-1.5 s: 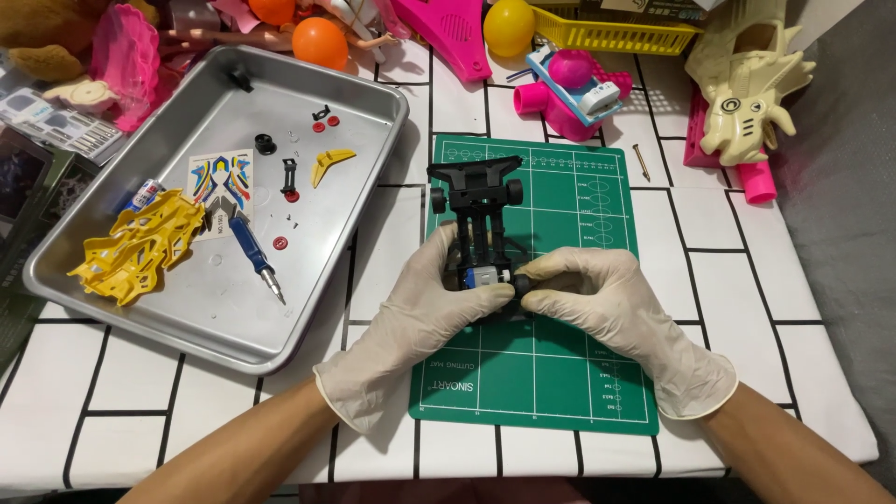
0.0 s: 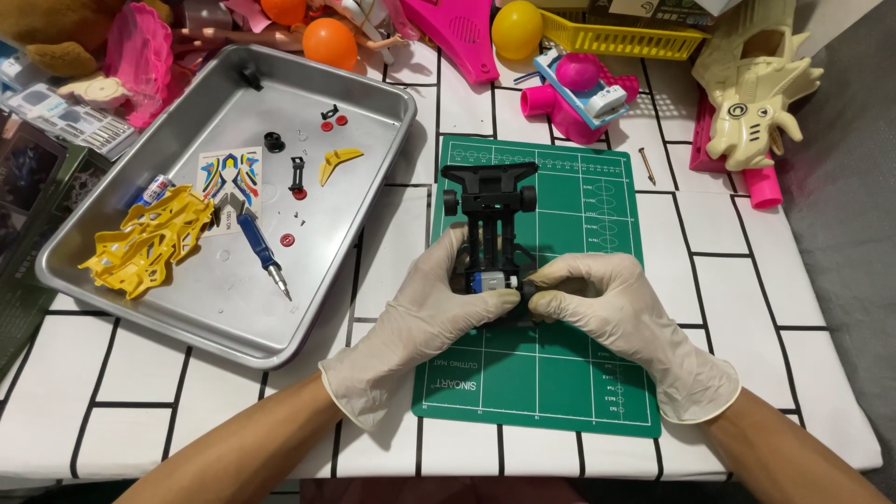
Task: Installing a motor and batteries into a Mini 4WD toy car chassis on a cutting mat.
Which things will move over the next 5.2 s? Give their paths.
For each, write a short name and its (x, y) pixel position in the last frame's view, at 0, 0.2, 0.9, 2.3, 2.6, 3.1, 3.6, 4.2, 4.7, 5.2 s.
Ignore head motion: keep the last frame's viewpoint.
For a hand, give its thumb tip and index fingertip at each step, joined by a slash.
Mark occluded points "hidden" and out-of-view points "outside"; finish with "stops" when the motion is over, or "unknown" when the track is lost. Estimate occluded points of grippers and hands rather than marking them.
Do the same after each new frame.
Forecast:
black toy car chassis with motor: (491, 241) (491, 240) (491, 237) (536, 245) (545, 240) (552, 235) (563, 216) (572, 190) (571, 196) (568, 199)
black toy wheel: (273, 141) (273, 141) (273, 141) (273, 141) (273, 141) (286, 124) (300, 105) (500, 232) (512, 244) (510, 245)
left hand: (527, 297)/(503, 251) (524, 295)/(501, 248) (519, 288)/(496, 241) (542, 286)/(515, 224) (524, 274)/(503, 216) (280, 134)/(279, 102) (304, 123)/(306, 101) (509, 244)/(509, 214) (527, 259)/(523, 229) (522, 260)/(519, 231)
right hand: (529, 299)/(526, 282) (530, 299)/(527, 280) (522, 301)/(517, 253) (533, 262)/(505, 234) (526, 291)/(519, 239) (545, 283)/(537, 229) (535, 254)/(542, 211) (538, 231)/(550, 184) (538, 238)/(552, 190) (537, 240)/(549, 192)

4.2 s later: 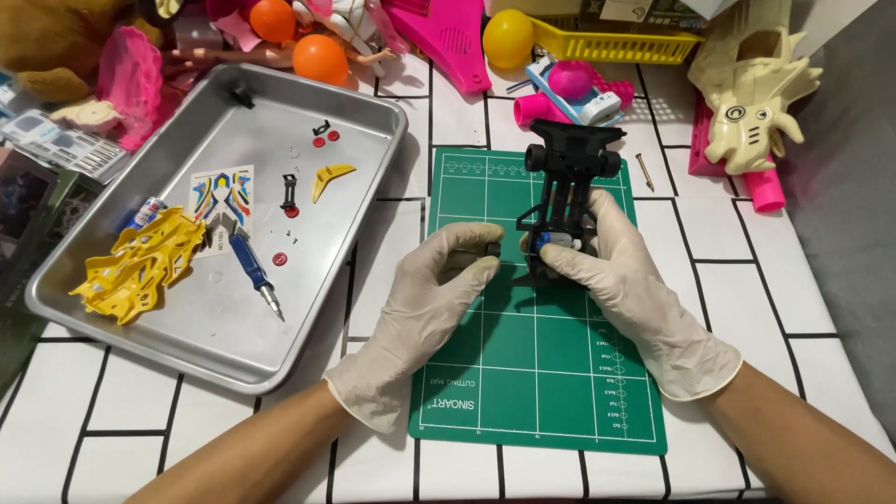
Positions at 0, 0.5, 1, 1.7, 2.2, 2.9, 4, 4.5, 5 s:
black toy car chassis with motor: (566, 203) (565, 209) (561, 212) (559, 216) (556, 219) (555, 223) (551, 225) (550, 224) (552, 218)
black toy wheel: (493, 248) (504, 260) (503, 260) (505, 266) (503, 270) (505, 270) (504, 274) (504, 275) (506, 266)
left hand: (502, 260)/(502, 229) (521, 275)/(516, 243) (516, 276)/(512, 246) (517, 281)/(512, 249) (517, 286)/(514, 250) (519, 284)/(513, 256) (521, 288)/(511, 263) (518, 294)/(511, 260) (523, 278)/(516, 256)
right hand: (531, 246)/(543, 197) (533, 252)/(546, 203) (531, 255)/(543, 206) (529, 261)/(541, 207) (526, 264)/(540, 209) (522, 271)/(537, 217) (520, 275)/(533, 218) (519, 271)/(533, 219) (524, 262)/(535, 215)

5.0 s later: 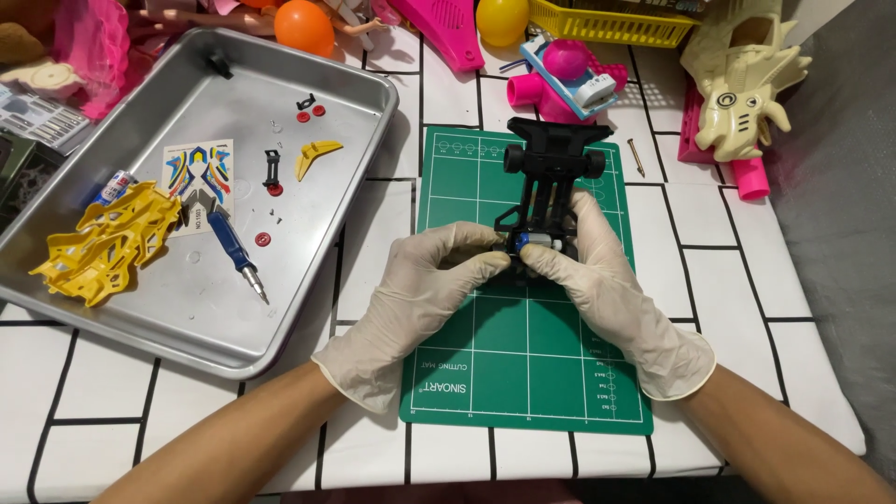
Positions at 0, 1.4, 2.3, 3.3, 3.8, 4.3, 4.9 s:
left hand: (517, 261)/(510, 240) (511, 256)/(501, 244) (510, 257)/(503, 236) (496, 230)/(493, 207) (230, 50)/(230, 33) (230, 66)/(231, 53) (219, 69)/(223, 73)
right hand: (518, 246)/(529, 197) (565, 204)/(530, 188) (559, 210)/(534, 189) (516, 273)/(542, 195) stops

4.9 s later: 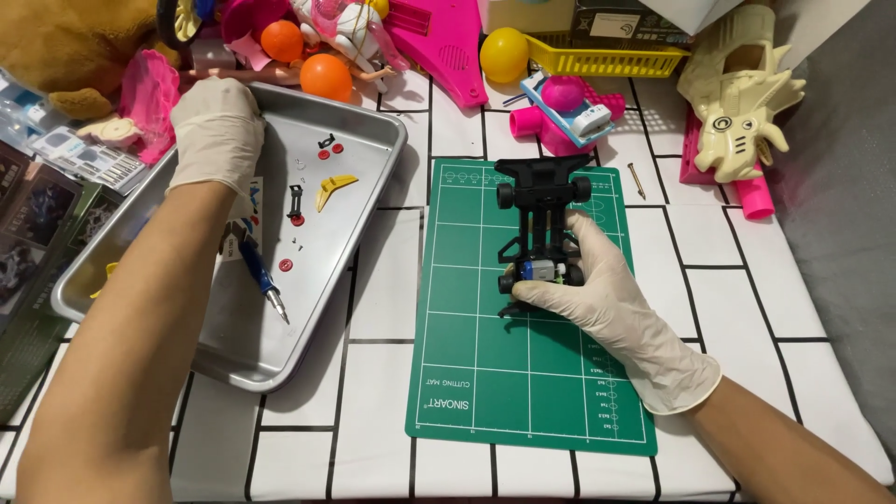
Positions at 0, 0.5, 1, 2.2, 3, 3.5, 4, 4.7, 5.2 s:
left hand: (253, 114)/(256, 117) (401, 165)/(385, 144) (487, 294)/(490, 264) (494, 307)/(493, 276) (493, 308)/(492, 274) (490, 304)/(494, 273) (490, 304)/(493, 275) (490, 312)/(490, 278) (487, 301)/(489, 278)
right hand: (513, 287)/(529, 226) (521, 278)/(537, 215) (512, 279)/(534, 213) (503, 295)/(523, 221) (506, 291)/(528, 223) (505, 294)/(538, 228) (503, 294)/(532, 228) stops

